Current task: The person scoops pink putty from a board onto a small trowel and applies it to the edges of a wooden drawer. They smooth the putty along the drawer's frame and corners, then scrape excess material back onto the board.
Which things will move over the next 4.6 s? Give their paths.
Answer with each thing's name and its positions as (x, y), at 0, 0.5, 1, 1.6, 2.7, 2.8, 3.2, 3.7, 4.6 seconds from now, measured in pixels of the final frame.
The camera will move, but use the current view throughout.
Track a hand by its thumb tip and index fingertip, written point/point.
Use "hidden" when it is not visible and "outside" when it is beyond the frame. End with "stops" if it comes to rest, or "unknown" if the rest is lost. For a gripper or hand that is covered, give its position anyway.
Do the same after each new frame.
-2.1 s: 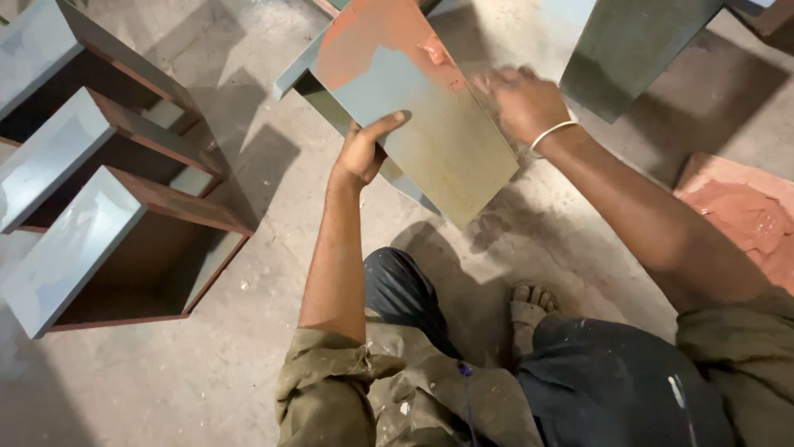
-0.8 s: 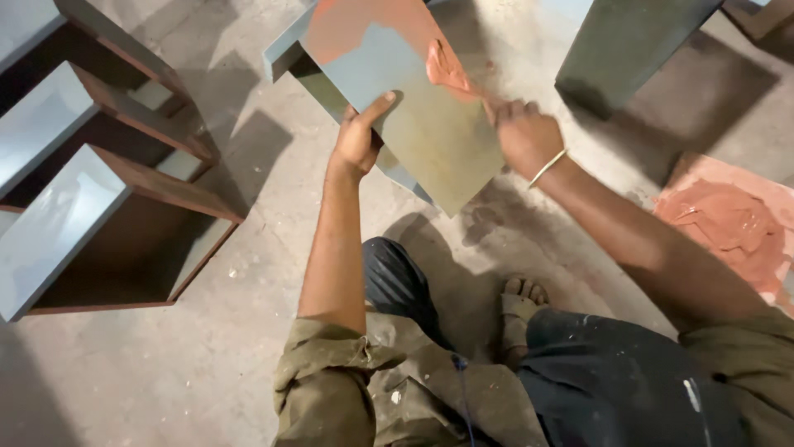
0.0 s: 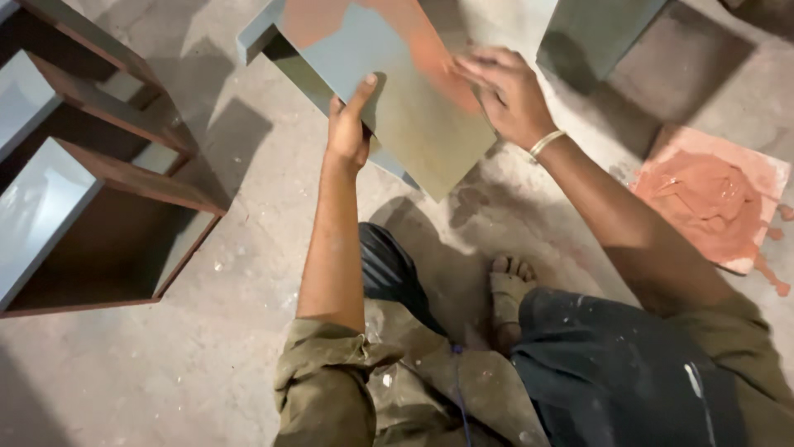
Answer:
blue-fronted wooden drawer: (372, 75) (373, 80) (377, 76) (385, 94) (378, 92) (380, 93) (376, 88) stops
small flat putty trowel: (462, 77) (444, 63) (489, 109) (488, 137) (430, 35) (424, 25) (469, 33) (423, 11) (467, 75)
right hand: (490, 94)/(466, 68) (465, 76)/(447, 60) (505, 126)/(484, 101) (495, 151)/(484, 141) unknown

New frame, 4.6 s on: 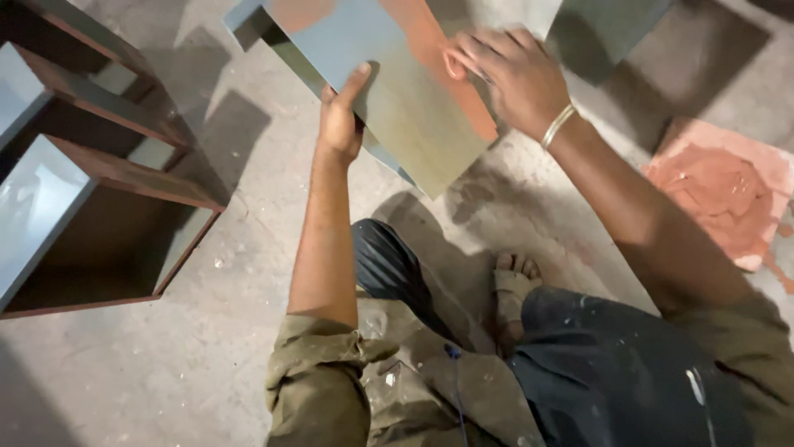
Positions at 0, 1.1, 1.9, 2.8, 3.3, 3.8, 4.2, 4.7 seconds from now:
blue-fronted wooden drawer: (370, 72) (383, 89) (384, 84) (438, 101) (460, 125) (458, 128) (461, 133) (440, 139)
small flat putty trowel: (465, 60) (479, 143) (452, 203) (614, 156) (634, 174) (646, 155) (610, 186) (593, 197)
left hand: (362, 70)/(363, 58) (358, 73)/(356, 58) (368, 74)/(366, 61) (519, 199)/(511, 191) (538, 220)/(528, 203) (533, 227)/(530, 219) (535, 227)/(525, 219) (510, 237)/(506, 225)
right hand: (495, 74)/(466, 51) (493, 175)/(486, 158) (470, 214)/(452, 190) (613, 164)/(612, 162) (636, 178)/(639, 178) (652, 162)/(648, 182) (612, 186)/(608, 201) (591, 211)/(593, 189)

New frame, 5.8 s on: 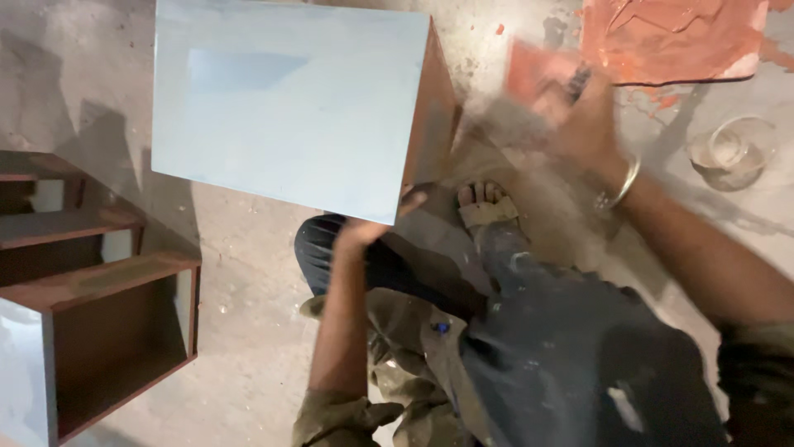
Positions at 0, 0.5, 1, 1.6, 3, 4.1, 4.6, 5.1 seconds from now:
blue-fronted wooden drawer: (304, 106) (247, 127) (225, 100) (214, 105) (282, 50) (261, 125) hidden hidden
small flat putty trowel: (543, 77) outside (569, 35) (579, 3) (585, 39) (395, 37) (210, 182) (186, 145)
left hand: (416, 202)/(404, 182) (298, 120)/(304, 111) (302, 107)/(306, 99) (297, 173)/(292, 162) (458, 102)/(375, 81) (84, 28)/(106, 35) unknown
right hand: (537, 85)/(535, 92) outside (581, 43)/(580, 35) (583, 18)/(584, 15) (599, 39)/(594, 33) (412, 50)/(404, 53) (218, 176)/(175, 192) (203, 135)/(161, 127)

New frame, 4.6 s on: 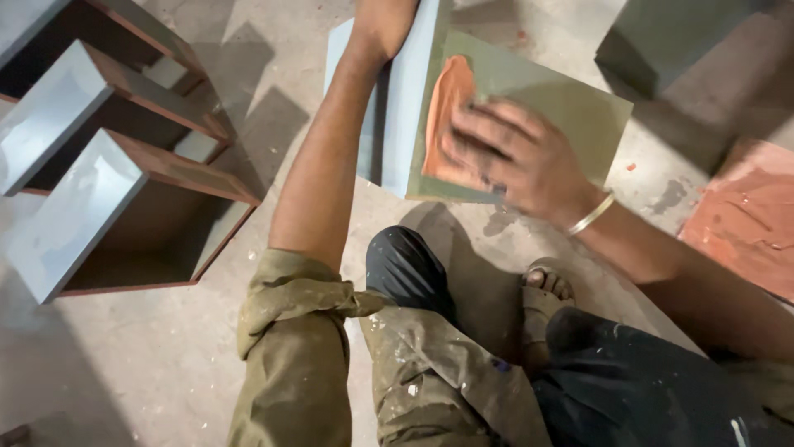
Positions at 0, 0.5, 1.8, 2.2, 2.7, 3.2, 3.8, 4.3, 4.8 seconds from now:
blue-fronted wooden drawer: hidden hidden (464, 100) (465, 95) (467, 102) (469, 90) (479, 81) (489, 80) (485, 82)
small flat putty trowel: (462, 155) (486, 118) (537, 37) (511, 117) (512, 193) (498, 205) (608, 170) (570, 148) (640, 138)
right hand: (463, 155)/(437, 144) (506, 120)/(487, 93) (549, 64)/(539, 20) (546, 125)/(522, 86) (527, 180)/(506, 149) (527, 207)/(506, 175) (604, 193)/(612, 164) (580, 172)/(571, 161) (636, 159)/(631, 133)

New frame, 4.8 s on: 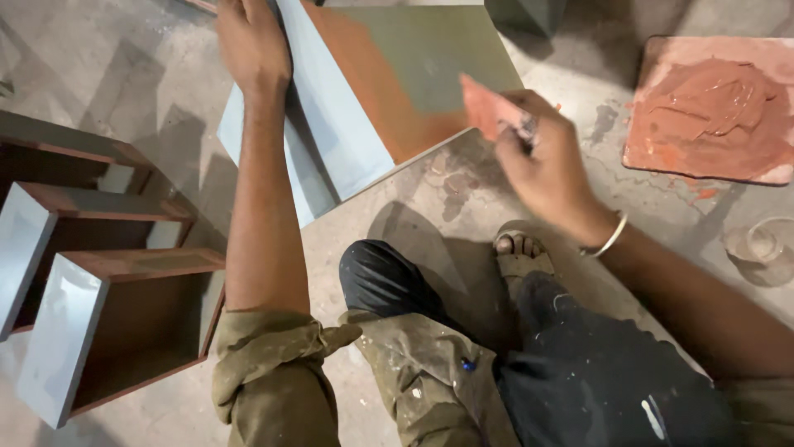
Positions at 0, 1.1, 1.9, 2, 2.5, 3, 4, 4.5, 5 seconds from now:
blue-fronted wooden drawer: (366, 97) (361, 92) (367, 94) (367, 98) (368, 96) (370, 98) (370, 96) (375, 101) (371, 117)
small flat putty trowel: (493, 109) (507, 81) (507, 97) (484, 111) (462, 131) (481, 140) (488, 105) (546, 113) (544, 133)
left hand: outside outside/(254, 2) outside outside/(256, 2) (272, 4)/(268, 13) (270, 8)/(268, 16) outside/(270, 8) (283, 4)/(278, 6) outside/(255, 52)
right hand: (497, 130)/(484, 108) (513, 96)/(495, 101) (499, 110)/(505, 127) (478, 124)/(489, 138) (477, 145)/(449, 105) (485, 156)/(453, 118) (489, 121)/(490, 133) (549, 113)/(539, 108) (531, 156)/(534, 145)

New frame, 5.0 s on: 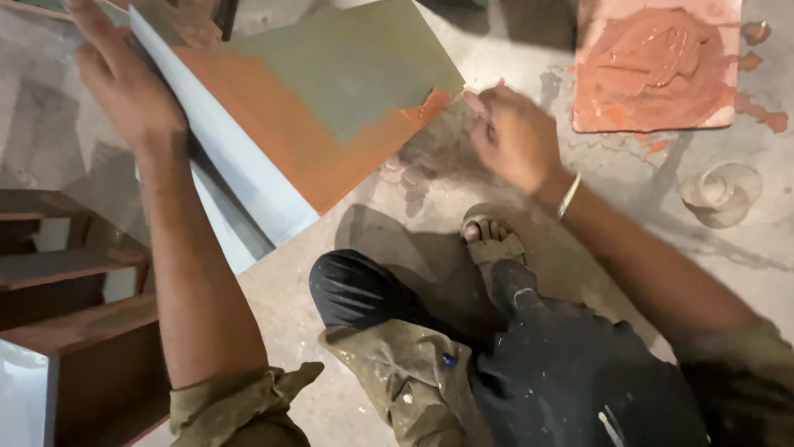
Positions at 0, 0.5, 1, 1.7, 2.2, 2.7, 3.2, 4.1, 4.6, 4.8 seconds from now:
blue-fronted wooden drawer: (298, 124) (310, 131) (303, 141) (297, 151) (284, 152) (288, 151) (276, 146) (322, 152) (316, 121) (298, 107)
small flat putty trowel: (479, 107) (415, 166) (479, 98) (433, 45) (446, 74) (444, 91) (449, 86) (535, 106) (648, 73) (604, 104)
left hand: (82, 24)/(150, 81) (99, 30)/(159, 88) (81, 60)/(157, 108) (88, 67)/(151, 84) (107, 80)/(85, 57) (85, 65)/(122, 57) (81, 74)/(97, 60) (217, 18)/(226, 39) (329, 161)/(296, 168) (367, 233)/(330, 218)
right hand: (471, 133)/(472, 121) (427, 164)/(414, 151) (487, 104)/(493, 104) (462, 78)/(445, 41) (471, 83)/(444, 68) (467, 105)/(438, 70) (473, 96)/(443, 87) (537, 107)/(534, 111) (662, 81)/(655, 76) (625, 106)/(627, 107)

